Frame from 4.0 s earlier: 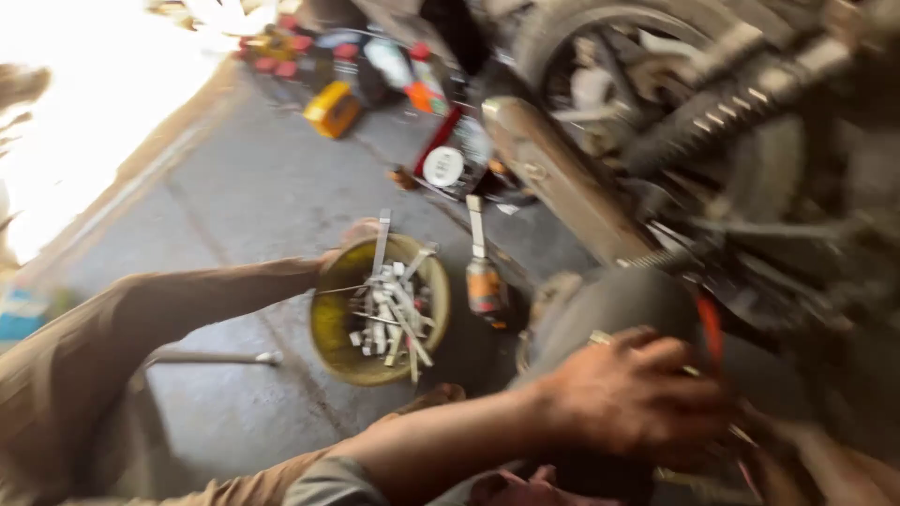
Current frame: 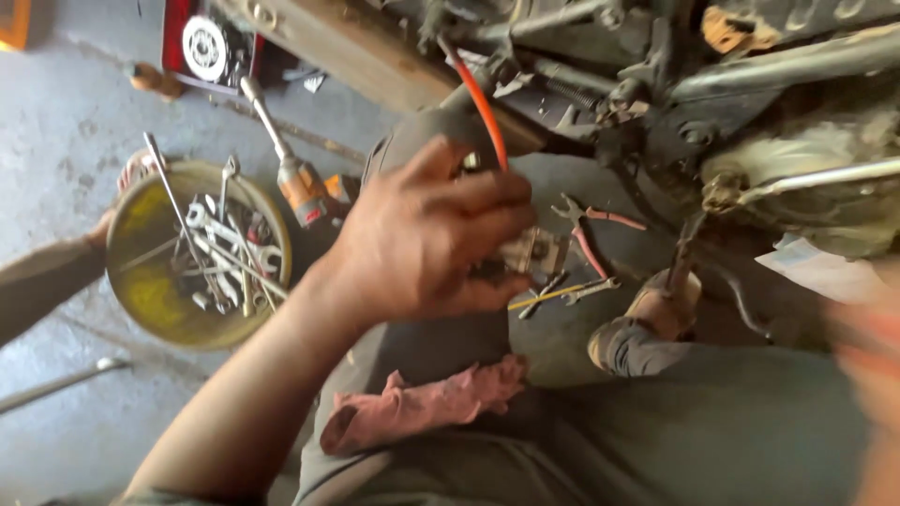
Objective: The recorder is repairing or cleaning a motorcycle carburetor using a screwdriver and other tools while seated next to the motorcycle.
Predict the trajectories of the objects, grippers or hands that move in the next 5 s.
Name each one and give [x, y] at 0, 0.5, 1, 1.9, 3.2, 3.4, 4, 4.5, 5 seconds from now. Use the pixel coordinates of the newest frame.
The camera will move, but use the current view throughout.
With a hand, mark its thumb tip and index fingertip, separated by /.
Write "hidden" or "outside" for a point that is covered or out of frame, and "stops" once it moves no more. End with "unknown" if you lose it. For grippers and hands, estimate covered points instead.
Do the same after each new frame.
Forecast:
metal carburetor with orange hose: [513, 246] [534, 245] [535, 247] [526, 264] [523, 267] [523, 268] [523, 270] [528, 269] [530, 265]
small black-handled screwdriver: hidden [607, 303] [612, 290] [565, 302] [572, 327] [567, 325] [569, 327] [557, 311] [577, 316]
left hand: [516, 284]/[530, 214] [531, 281]/[547, 217] [532, 286]/[549, 223] [519, 296]/[539, 240] [516, 292]/[536, 243] [515, 295]/[535, 248] [515, 293]/[535, 247] [518, 303]/[541, 251] [519, 297]/[541, 244]
right hand: [778, 327]/[771, 323] [601, 315]/[593, 275] [601, 313]/[594, 272] [565, 320]/[575, 298] [566, 343]/[557, 315] [573, 341]/[575, 320] [559, 340]/[569, 328] [556, 334]/[567, 312] [561, 319]/[566, 313]

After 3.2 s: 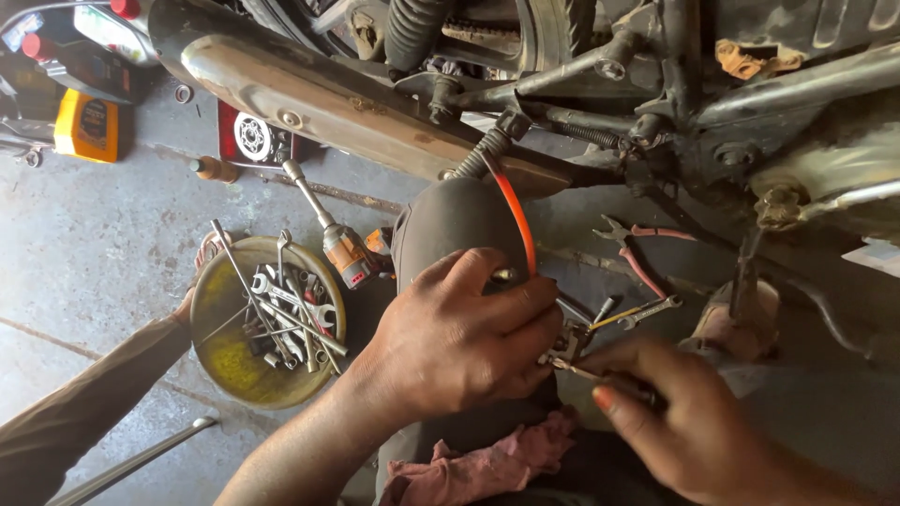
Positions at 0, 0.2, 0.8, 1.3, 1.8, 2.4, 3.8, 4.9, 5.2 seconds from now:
metal carburetor with orange hose: [541, 337] [541, 339] [541, 341] [547, 338] [549, 332] [580, 261] [612, 271] [647, 312] [636, 304]
small black-handled screwdriver: [607, 381] [602, 378] [604, 380] [587, 371] [611, 371] [793, 222] [753, 212] [737, 226] [759, 234]
left hand: [537, 362]/[552, 312] [537, 366]/[551, 318] [536, 364]/[550, 317] [541, 373]/[558, 319] [541, 366]/[558, 311] [548, 209]/[591, 174] [608, 295]/[601, 226] [614, 241]/[672, 269] [631, 285]/[646, 263]
right hand: [602, 399]/[591, 367] [610, 397]/[611, 370] [595, 395]/[605, 381] [589, 396]/[597, 373] [593, 376]/[599, 367] [806, 254]/[770, 209] [782, 239]/[757, 203] [720, 269]/[699, 195] [753, 264]/[727, 214]

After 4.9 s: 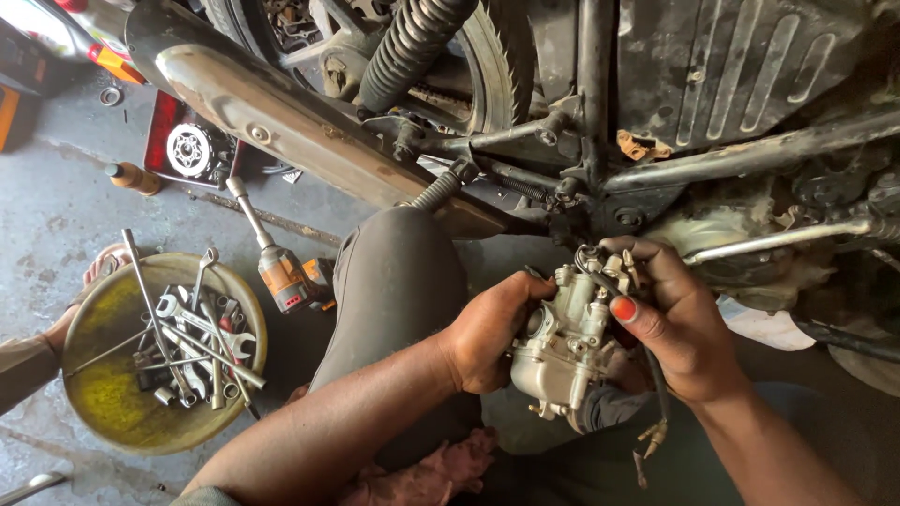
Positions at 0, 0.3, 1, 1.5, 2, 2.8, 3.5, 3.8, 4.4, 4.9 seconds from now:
metal carburetor with orange hose: [570, 337] [562, 329] [567, 322] [566, 324] [567, 324] [562, 331] [613, 253] [601, 239] [565, 292] [489, 199]
small black-handled screwdriver: [630, 274] [644, 284] [615, 339] [629, 349] [623, 346] [623, 343] hidden hidden hidden hidden
left hand: [547, 282]/[587, 307] [560, 312]/[570, 299] [546, 344]/[565, 300] [548, 341]/[569, 294] [550, 340]/[568, 298] [544, 334]/[559, 309] [605, 163]/[698, 196] [575, 184]/[613, 173] [568, 309]/[582, 246] [456, 162]/[507, 160]
right hand: [620, 302]/[607, 252] [640, 304]/[624, 269] [613, 356]/[605, 321] [614, 355]/[609, 323] [616, 356]/[610, 322] [604, 343]/[605, 315] [633, 336]/[655, 228] [606, 324]/[664, 232] [574, 339]/[608, 276] [534, 365]/[533, 359]

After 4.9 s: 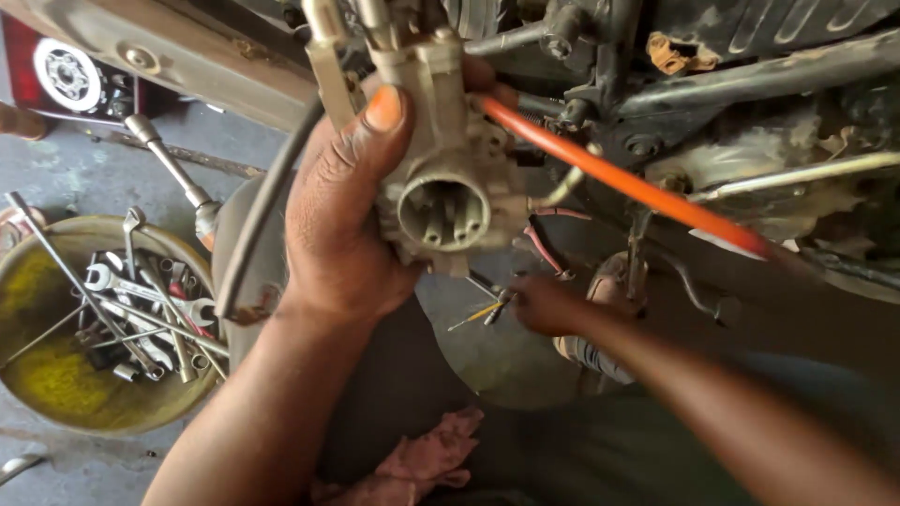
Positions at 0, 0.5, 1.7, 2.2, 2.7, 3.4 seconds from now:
metal carburetor with orange hose: [443, 162] [409, 105] [483, 172] [521, 201] [526, 207] [505, 195]
long yellow screwdriver: [481, 313] hidden hidden [674, 288] [652, 297] [604, 304]
left hand: [375, 106]/[466, 84] [351, 27]/[431, 41] [443, 125]/[492, 148] [509, 150]/[524, 187] [515, 155]/[526, 189] [486, 143]/[494, 190]
right hand: [510, 307]/[509, 300] [469, 279]/[465, 275] unknown

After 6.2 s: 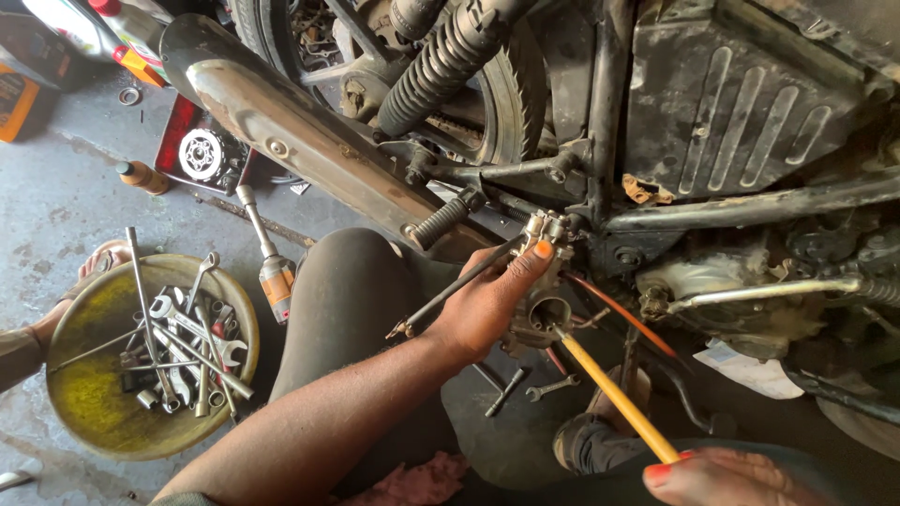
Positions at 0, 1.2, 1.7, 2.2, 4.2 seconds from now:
metal carburetor with orange hose: [543, 288] [533, 282] [533, 282] [519, 266] [512, 273]
long yellow screwdriver: hidden [650, 403] [618, 407] [580, 394] [531, 407]
left hand: [542, 253]/[543, 267] [530, 244]/[527, 261] [531, 243]/[529, 278] [503, 223]/[514, 246] [494, 225]/[508, 239]

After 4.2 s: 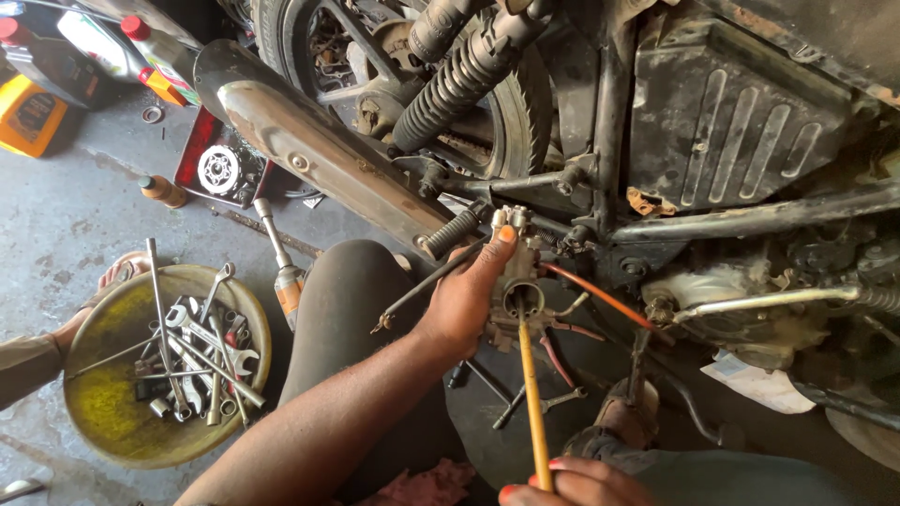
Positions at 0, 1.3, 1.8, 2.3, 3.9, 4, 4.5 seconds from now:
long yellow screwdriver: [536, 415] hidden [650, 408] [622, 412] [591, 412] [614, 406] [551, 413]
left hand: [500, 234]/[514, 248] [517, 246]/[521, 274] [530, 252]/[525, 291] [524, 250]/[512, 288] [521, 249]/[509, 290] [525, 251]/[514, 289] [495, 234]/[499, 245]

